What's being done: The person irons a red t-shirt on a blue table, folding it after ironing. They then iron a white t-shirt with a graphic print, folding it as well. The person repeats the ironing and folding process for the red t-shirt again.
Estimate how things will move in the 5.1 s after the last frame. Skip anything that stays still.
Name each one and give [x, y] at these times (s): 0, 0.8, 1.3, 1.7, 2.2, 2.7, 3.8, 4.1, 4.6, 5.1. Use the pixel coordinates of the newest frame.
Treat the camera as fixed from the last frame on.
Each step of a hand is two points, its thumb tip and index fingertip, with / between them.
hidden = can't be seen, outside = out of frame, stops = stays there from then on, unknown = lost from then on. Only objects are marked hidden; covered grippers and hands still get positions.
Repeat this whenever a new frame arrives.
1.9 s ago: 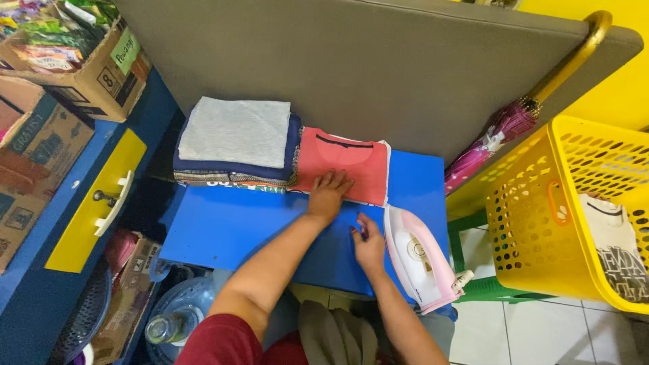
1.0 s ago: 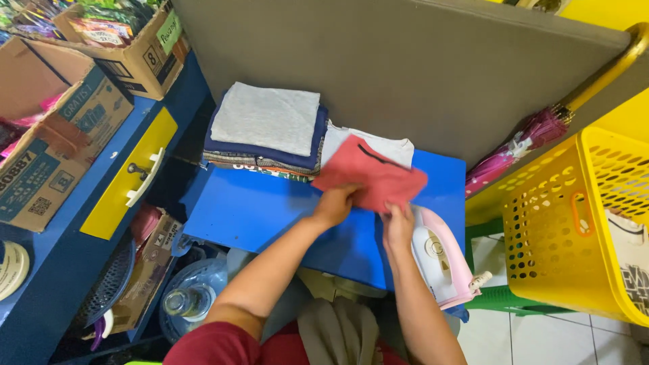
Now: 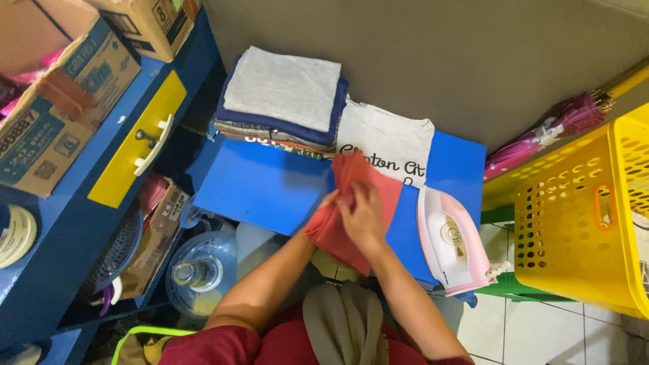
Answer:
red t-shirt: [353, 211] [345, 211] [364, 221] stops
pink and white iron: [453, 240] [453, 240] [453, 240] [453, 240] [461, 241] [481, 246] [422, 229] [429, 235] [435, 235] [417, 233]
left hand: [337, 191]/[342, 190] [332, 193]/[342, 194] [313, 207]/[307, 179] [358, 217]/[361, 190] [367, 220]/[367, 190] [371, 221]/[367, 192] [354, 206]/[349, 181] [354, 205]/[349, 180] [352, 204]/[347, 180] [336, 198]/[334, 172]
right hand: [339, 200]/[352, 181] [350, 194]/[352, 192] [438, 226]/[445, 210] [369, 222]/[379, 200] [444, 225]/[459, 208] [490, 245]/[508, 240] [438, 232]/[448, 222] [445, 238]/[457, 228] [452, 239]/[464, 231] [435, 234]/[442, 219]

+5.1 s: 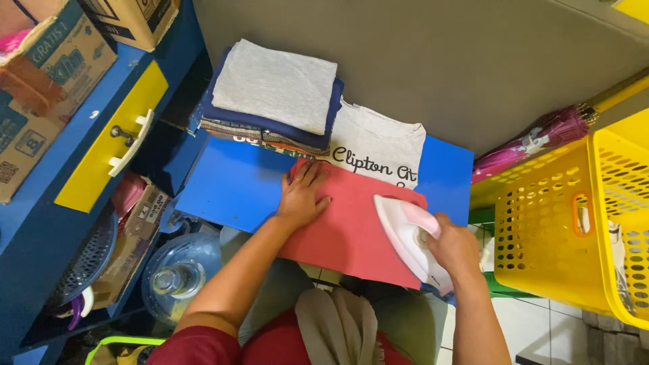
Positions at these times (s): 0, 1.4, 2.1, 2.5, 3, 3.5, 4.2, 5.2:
red t-shirt: [354, 223] [350, 214] [352, 205] [351, 212] [361, 228] stops
pink and white iron: [416, 238] [348, 241] [341, 264] [353, 273] [388, 239] [427, 241] [440, 237] [454, 202]
left hand: [329, 200]/[327, 173] [283, 198]/[287, 192] [286, 185]/[283, 183] [286, 184]/[283, 183] [327, 199]/[327, 177] [328, 202]/[328, 179] [372, 207]/[372, 186] [360, 204]/[363, 185]
right hand: [430, 237]/[435, 222] [355, 228]/[349, 211] [347, 248]/[334, 234] [361, 256]/[350, 242] [404, 224]/[402, 215] [454, 228]/[452, 222] [466, 224]/[464, 219] [456, 186]/[487, 166]

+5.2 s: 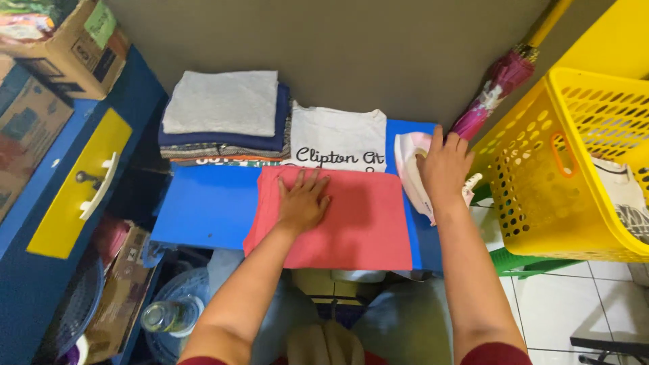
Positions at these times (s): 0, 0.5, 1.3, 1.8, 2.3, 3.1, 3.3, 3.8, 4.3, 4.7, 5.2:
red t-shirt: [333, 219] [329, 217] [292, 220] [293, 219] [314, 225] [299, 229] stops
pink and white iron: [422, 172] [429, 175] [429, 175] [429, 175] [429, 175] [427, 172] [412, 179] [314, 191] [348, 193] [343, 205] [314, 232]
left hand: [328, 197]/[328, 178] [321, 197]/[320, 177] [288, 201]/[284, 181] [279, 210]/[274, 190] [299, 203]/[302, 183] [292, 197]/[282, 174] [292, 212]/[278, 183] [287, 213]/[277, 201] [288, 213]/[291, 196] [280, 206]/[283, 195] [258, 197]/[260, 181]
right hand: [420, 157]/[442, 128] [384, 218]/[393, 214] [317, 209]/[312, 191] [331, 211]/[335, 192] [347, 198]/[354, 177] [433, 165]/[448, 149] [418, 167]/[437, 161] [326, 175]/[326, 168] [365, 174]/[363, 171] [353, 194]/[358, 180] [328, 223]/[327, 213]

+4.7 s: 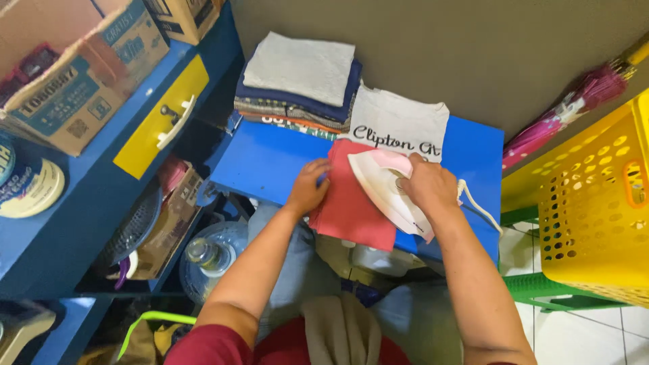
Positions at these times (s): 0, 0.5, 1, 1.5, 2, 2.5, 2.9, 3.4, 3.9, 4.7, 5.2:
red t-shirt: [355, 199] [355, 199] [355, 199] [355, 199] [355, 199] [363, 195] [363, 195] [363, 192] [376, 184] [372, 187] [372, 187]
pink and white iron: [392, 190] [358, 209] [378, 224] [425, 200] [460, 215] [469, 219] [469, 219] [469, 219] [469, 219] [465, 218] [457, 208]
left hand: [327, 180]/[332, 169] [308, 167]/[313, 152] [321, 178]/[335, 169] [361, 190]/[358, 168] [364, 199]/[369, 174] [354, 172]/[358, 155] [387, 159]/[403, 152] [365, 152]/[370, 138] [318, 203]/[318, 206] [323, 182]/[328, 163] [333, 180]/[330, 171]
right hand: [405, 180]/[412, 169] [373, 204]/[375, 194] [398, 219]/[401, 220] [444, 194]/[455, 187] [473, 210]/[487, 203] [387, 202]/[401, 198] [378, 232]/[396, 215] [401, 221]/[408, 214] [406, 228]/[404, 219] [463, 199]/[476, 182] [467, 203]/[488, 191]

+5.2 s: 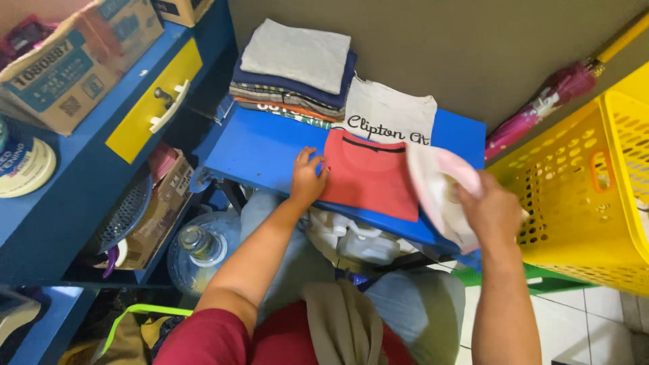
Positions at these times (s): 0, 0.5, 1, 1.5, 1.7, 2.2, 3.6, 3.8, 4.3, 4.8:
pink and white iron: [447, 193] [375, 170] [393, 182] [407, 197] [424, 198] [431, 196] [343, 196] [352, 172] [386, 188] [399, 183]
left hand: [327, 169]/[325, 160] [329, 171]/[327, 157] [329, 171]/[327, 159] [328, 171]/[326, 159] [328, 172]/[326, 160] [328, 171]/[326, 159] [296, 158]/[291, 141] [297, 158]/[293, 141] [328, 176]/[329, 162] [353, 176]/[349, 154]
right hand: [457, 188]/[475, 177] [382, 157]/[392, 146] [403, 174]/[417, 161] [417, 187]/[430, 178] [436, 191]/[450, 181] [442, 189]/[457, 181] [348, 194]/[353, 174] [357, 167]/[363, 154] [387, 177]/[407, 176] [409, 179]/[422, 164]

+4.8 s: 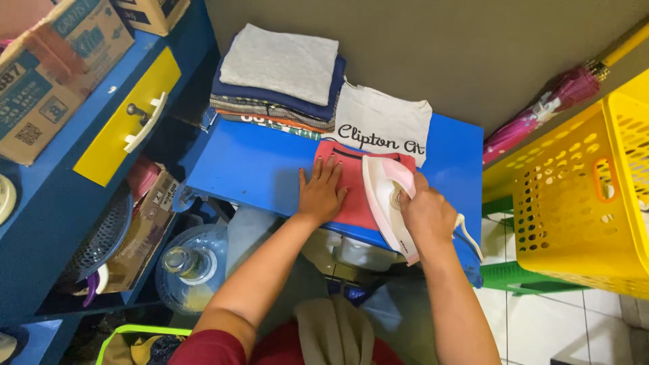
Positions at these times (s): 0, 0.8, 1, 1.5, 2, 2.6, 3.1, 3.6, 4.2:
red t-shirt: [359, 187] [359, 187] [365, 189] [366, 187] [347, 116] [292, 64] [285, 57] stops
pink and white iron: [392, 201] [451, 206] [458, 208] [456, 197] stops
white t-shirt with black script print: [381, 122] [381, 122] [381, 122] [381, 122] [381, 122] [381, 122] [383, 125] [382, 126] [362, 182]
left hand: [345, 189]/[341, 165] [326, 180]/[316, 161] [323, 186]/[314, 169] [332, 193]/[325, 168] [297, 118]/[299, 79] [245, 73]/[241, 51] [283, 80]/[277, 54] [338, 190]/[334, 172] [331, 192]/[332, 172]
right hand: [403, 195]/[416, 177] [457, 198]/[476, 187] [434, 193]/[444, 181] [391, 206]/[412, 189] [386, 141]/[397, 115] [329, 91]/[335, 75] [398, 162]/[401, 143] [391, 164]/[390, 163] [405, 200]/[407, 184]

